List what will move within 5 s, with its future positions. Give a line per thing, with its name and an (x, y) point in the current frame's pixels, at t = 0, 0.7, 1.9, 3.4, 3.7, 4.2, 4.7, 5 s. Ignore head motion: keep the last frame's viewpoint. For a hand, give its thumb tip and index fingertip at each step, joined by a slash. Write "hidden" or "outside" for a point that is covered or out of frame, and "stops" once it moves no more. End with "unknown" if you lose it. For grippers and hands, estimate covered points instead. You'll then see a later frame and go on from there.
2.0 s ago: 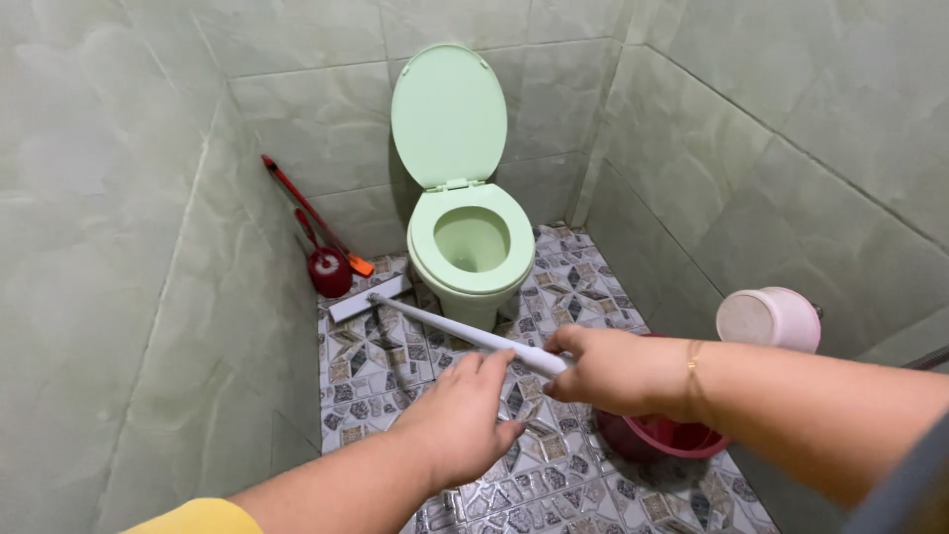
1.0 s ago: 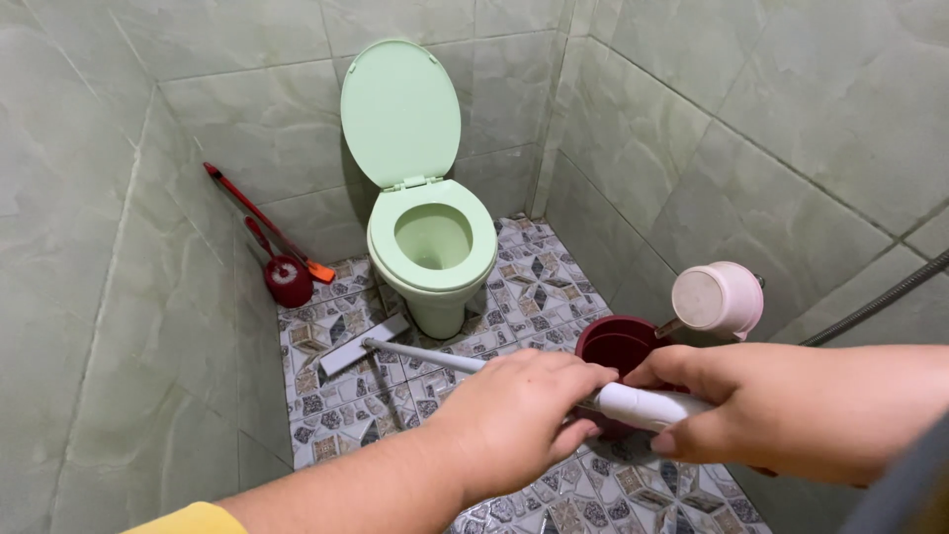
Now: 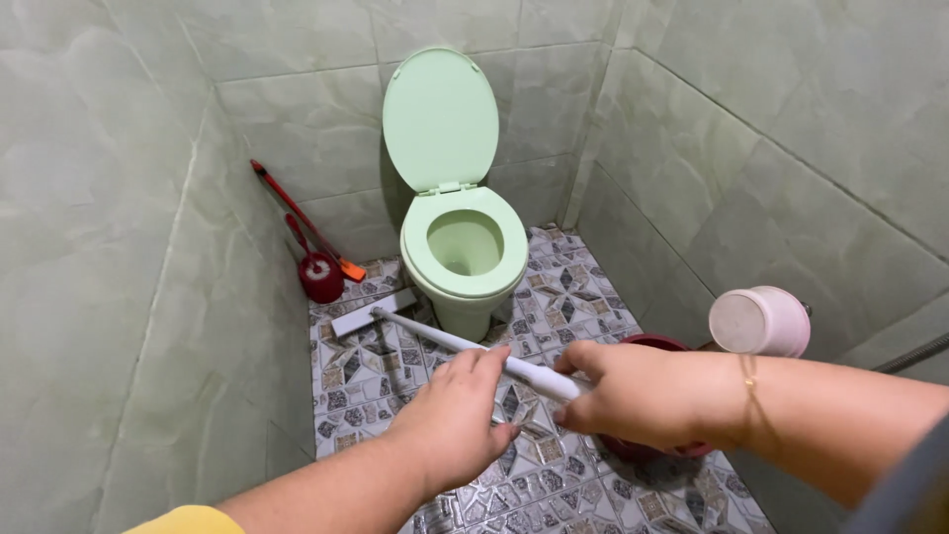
white long-handled floor squeegee mop: (452, 341) (447, 340) (493, 391) (523, 404) (530, 420) (497, 412) (466, 369) (442, 353)
left hand: (514, 430)/(504, 346) (521, 441)/(515, 354) (615, 486)/(637, 440) (594, 515)/(604, 421) (612, 528)/(642, 444) (579, 521)/(577, 412) (508, 491)/(456, 394) (501, 498)/(448, 399)
right hand: (557, 421)/(564, 392) (544, 436)/(542, 389) (653, 506)/(641, 472) outside/(680, 457) outside/(757, 476) (715, 525)/(667, 451) (598, 437)/(586, 391) (546, 416)/(539, 378)

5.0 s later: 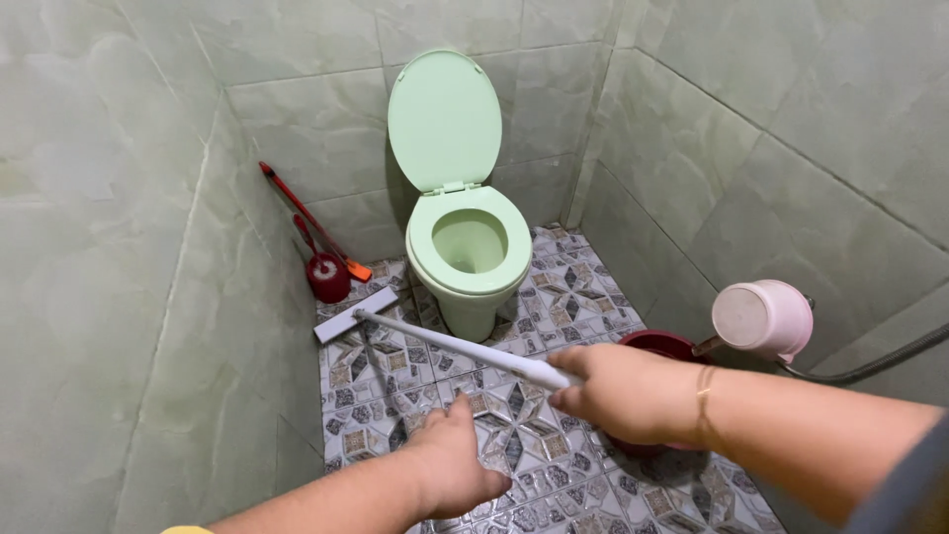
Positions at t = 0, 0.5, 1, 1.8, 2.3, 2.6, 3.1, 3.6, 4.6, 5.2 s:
white long-handled floor squeegee mop: (452, 344) (441, 335) (484, 361) (559, 430) (515, 390) (483, 362) (464, 348) (505, 377) (470, 360) (553, 403)
left hand: (511, 485)/(458, 391) (500, 485)/(449, 397) (508, 495)/(462, 411) (574, 488)/(558, 405) (575, 489)/(563, 403) (566, 473)/(545, 382) (528, 421)/(545, 389) (604, 449)/(635, 425) (562, 435)/(578, 424) (704, 509)/(705, 480)
right hand: (555, 404)/(547, 369) (533, 405)/(532, 364) (637, 455)/(619, 413) outside/(772, 508) (646, 498)/(635, 441) (571, 438)/(561, 415) (541, 414)/(533, 386) (625, 450)/(615, 457) (539, 447)/(537, 423) (718, 511)/(670, 478)

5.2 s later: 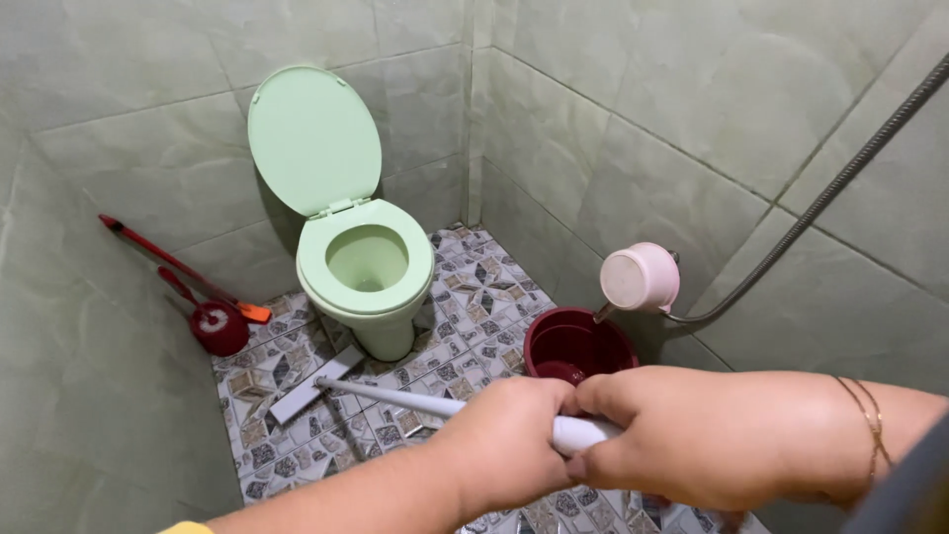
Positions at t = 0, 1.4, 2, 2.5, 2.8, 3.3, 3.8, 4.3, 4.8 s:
white long-handled floor squeegee mop: (433, 405) (448, 404) (523, 418) (626, 410) (640, 383) (621, 327) (550, 253) (485, 213) (501, 234)
left hand: (583, 469)/(587, 440) (555, 444)/(554, 436) (657, 469)/(647, 459) (787, 490)/(760, 481) (756, 468)/(747, 465) (704, 419)/(697, 413) (611, 322)/(618, 310) (517, 260)/(537, 249) (542, 295)/(550, 286)
right hand: (581, 472)/(548, 449) (622, 459)/(564, 451) (737, 476)/(660, 453) (935, 513)/(849, 464) (920, 500)/(849, 462) (800, 397)/(750, 401) (634, 286)/(613, 292) (530, 244)/(529, 239) (543, 284)/(544, 280)

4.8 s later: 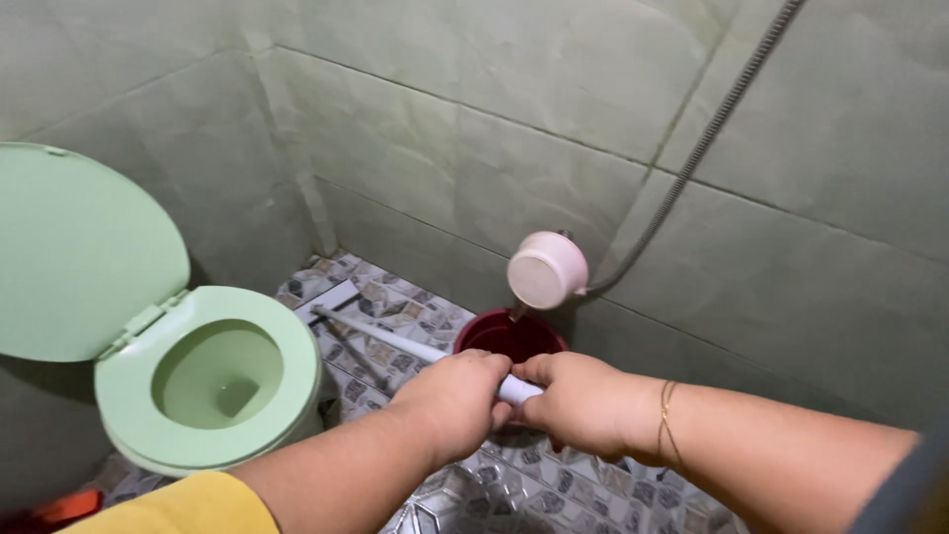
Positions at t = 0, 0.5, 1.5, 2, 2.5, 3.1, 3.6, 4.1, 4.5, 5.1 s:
white long-handled floor squeegee mop: (418, 350) (513, 457) outside outside outside outside outside outside outside outside
left hand: (501, 411)/(502, 386) outside/(615, 515) outside outside outside unknown
right hand: (504, 414)/(495, 388) outside outside outside outside unknown

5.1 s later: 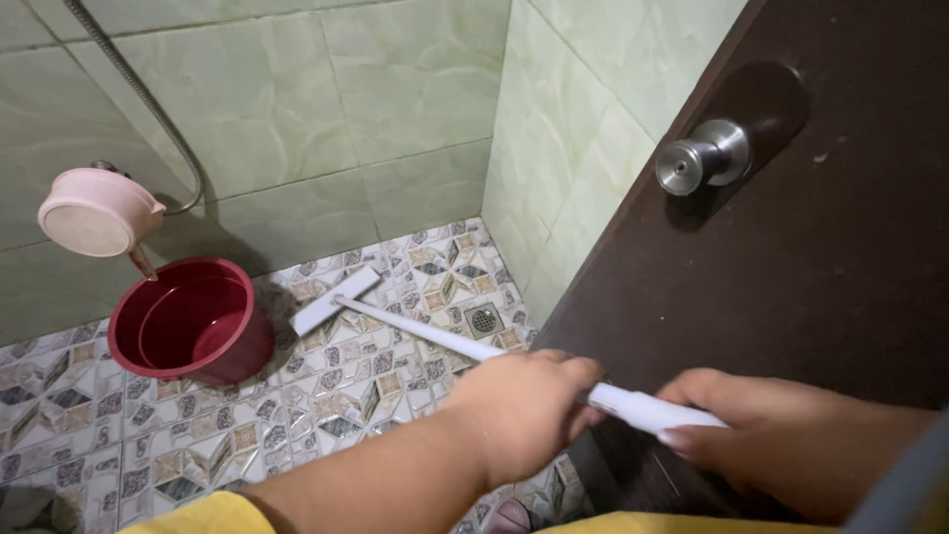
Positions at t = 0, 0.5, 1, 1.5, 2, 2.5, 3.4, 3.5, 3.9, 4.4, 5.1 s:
white long-handled floor squeegee mop: (460, 344) (442, 337) (475, 342) (439, 328) (471, 348) (362, 418) (172, 467) (202, 457) (308, 403) (298, 386) (267, 391)
left hand: (600, 414)/(590, 393) (541, 393)/(550, 351) (607, 397)/(602, 369) (533, 384)/(535, 350) (624, 384)/(643, 344) (556, 403)/(553, 375) (362, 426)/(352, 406) (389, 414)/(389, 388) (479, 380)/(487, 348) (466, 376)/(464, 364) (419, 381)/(411, 382)
right hand: (669, 436)/(651, 435) (586, 417)/(587, 416) (672, 421)/(657, 422) (571, 409)/(576, 406) (771, 419)/(706, 382) (704, 406)/(624, 364) (418, 413)/(409, 404) (478, 394)/(453, 367) (626, 340)/(586, 294) (552, 371)/(523, 349) (484, 387)/(480, 383)

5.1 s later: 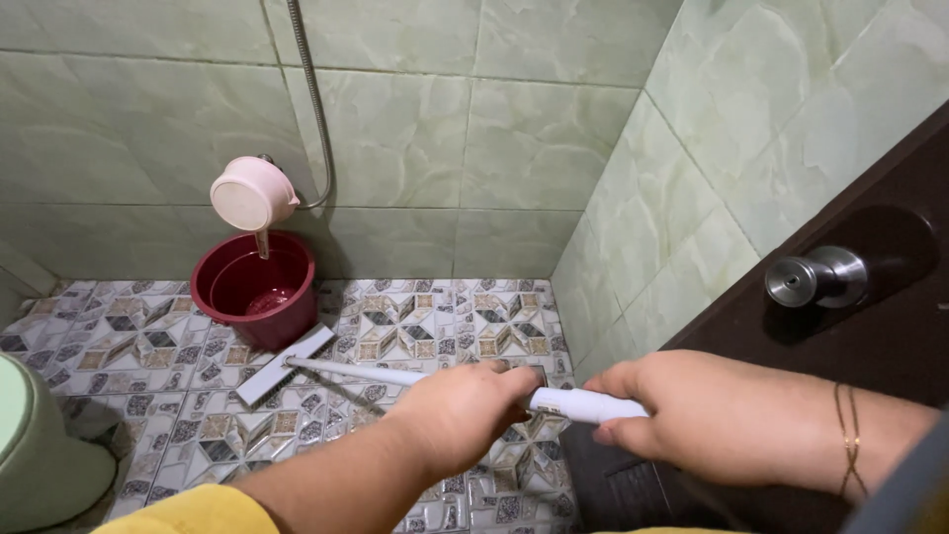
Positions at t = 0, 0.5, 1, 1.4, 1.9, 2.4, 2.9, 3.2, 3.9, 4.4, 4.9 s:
white long-handled floor squeegee mop: (403, 378) (476, 392) (420, 400) (337, 397) (253, 389) (247, 373) (287, 387) (354, 374) (314, 417) (374, 402) (368, 392)
left hand: (525, 410)/(516, 410) (632, 425)/(630, 416) (567, 424)/(552, 414) (460, 416)/(466, 401) (396, 402)/(398, 386) (353, 404)/(363, 354) (399, 396)/(381, 380) (471, 365)/(460, 338) (448, 391)/(440, 384) (499, 389)/(506, 368) (463, 405)/(469, 399)
right hand: (606, 433)/(594, 429) (767, 469)/(715, 404) (678, 463)/(627, 404) (567, 452)/(521, 405) (465, 419)/(432, 366) (402, 393)/(382, 361) (429, 405)/(400, 359) (563, 347)/(500, 311) (546, 364)/(490, 352) (601, 372)/(560, 349) (541, 424)/(515, 389)

